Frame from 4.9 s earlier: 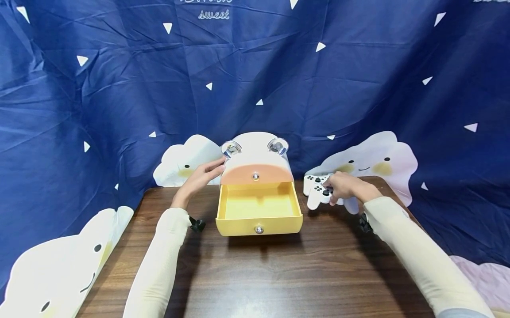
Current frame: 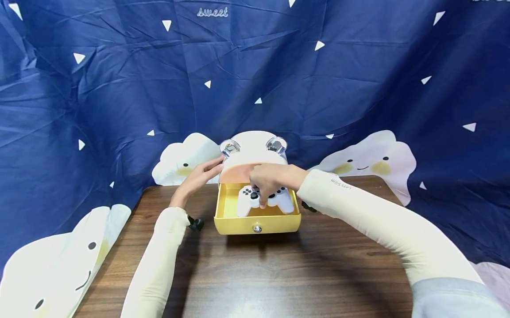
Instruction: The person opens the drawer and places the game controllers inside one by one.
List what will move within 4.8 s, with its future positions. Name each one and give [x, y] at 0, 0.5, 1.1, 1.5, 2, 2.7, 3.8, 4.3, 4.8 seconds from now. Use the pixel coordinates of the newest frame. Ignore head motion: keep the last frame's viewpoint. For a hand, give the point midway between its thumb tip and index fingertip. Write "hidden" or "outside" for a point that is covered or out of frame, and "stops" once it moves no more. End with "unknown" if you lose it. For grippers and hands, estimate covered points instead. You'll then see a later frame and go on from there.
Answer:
right hand: [268, 201] [263, 204] [263, 205] [263, 205] [270, 192] [271, 199] [267, 233] [262, 236] [260, 232]

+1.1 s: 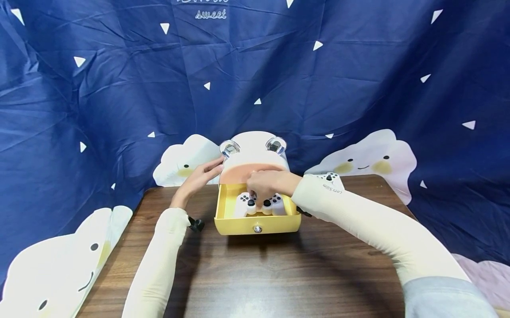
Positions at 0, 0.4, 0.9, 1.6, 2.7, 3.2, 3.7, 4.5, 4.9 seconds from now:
right hand: [263, 205] [263, 205] [270, 192] [271, 199] [267, 233] [262, 236] [260, 232] stops

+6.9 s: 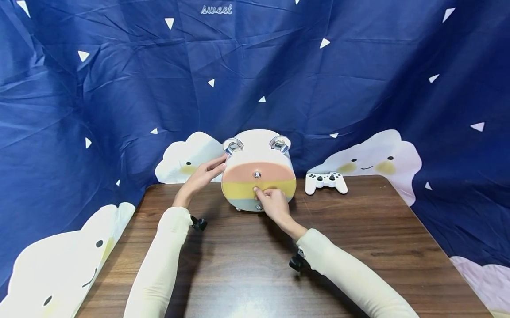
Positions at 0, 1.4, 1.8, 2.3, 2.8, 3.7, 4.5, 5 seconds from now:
pale green drawer: [257, 205] [257, 205] [257, 205] [259, 205] [258, 205] [259, 212] [261, 220] [261, 223]
right hand: [262, 195] [269, 206] [269, 211] [266, 212] [267, 211] [264, 222] [265, 236] [266, 241]

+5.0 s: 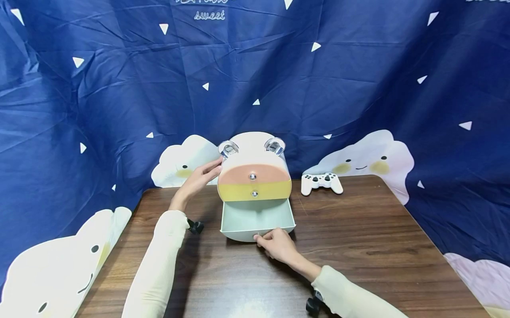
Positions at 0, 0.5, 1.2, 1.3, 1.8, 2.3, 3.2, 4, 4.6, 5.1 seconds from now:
right hand: [262, 242] [261, 247] [262, 252] [262, 253] [261, 252] [268, 253] [325, 182] [324, 171] [325, 177] [326, 185]

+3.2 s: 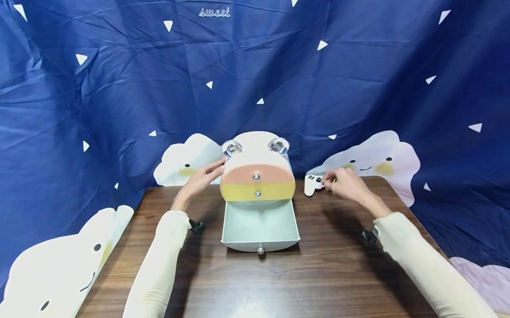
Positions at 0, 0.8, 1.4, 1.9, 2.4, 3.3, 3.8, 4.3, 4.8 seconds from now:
white game controller: [324, 183] [324, 183] [325, 182] [325, 186] [325, 190] stops
right hand: [329, 183] [328, 171] [329, 178] [329, 186] [329, 193] [328, 191] [330, 194] stops

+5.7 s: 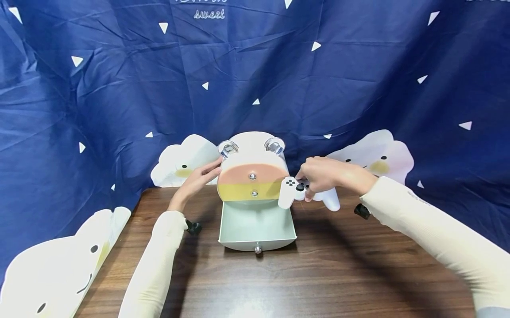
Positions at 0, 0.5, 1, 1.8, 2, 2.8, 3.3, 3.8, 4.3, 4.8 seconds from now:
white game controller: [308, 190] [295, 194] [277, 201] [266, 212] [264, 214] [259, 218] stops
right hand: [312, 195] [297, 198] [281, 205] [270, 214] [268, 217] [261, 222] [261, 224] [260, 223] [262, 218] [266, 209]

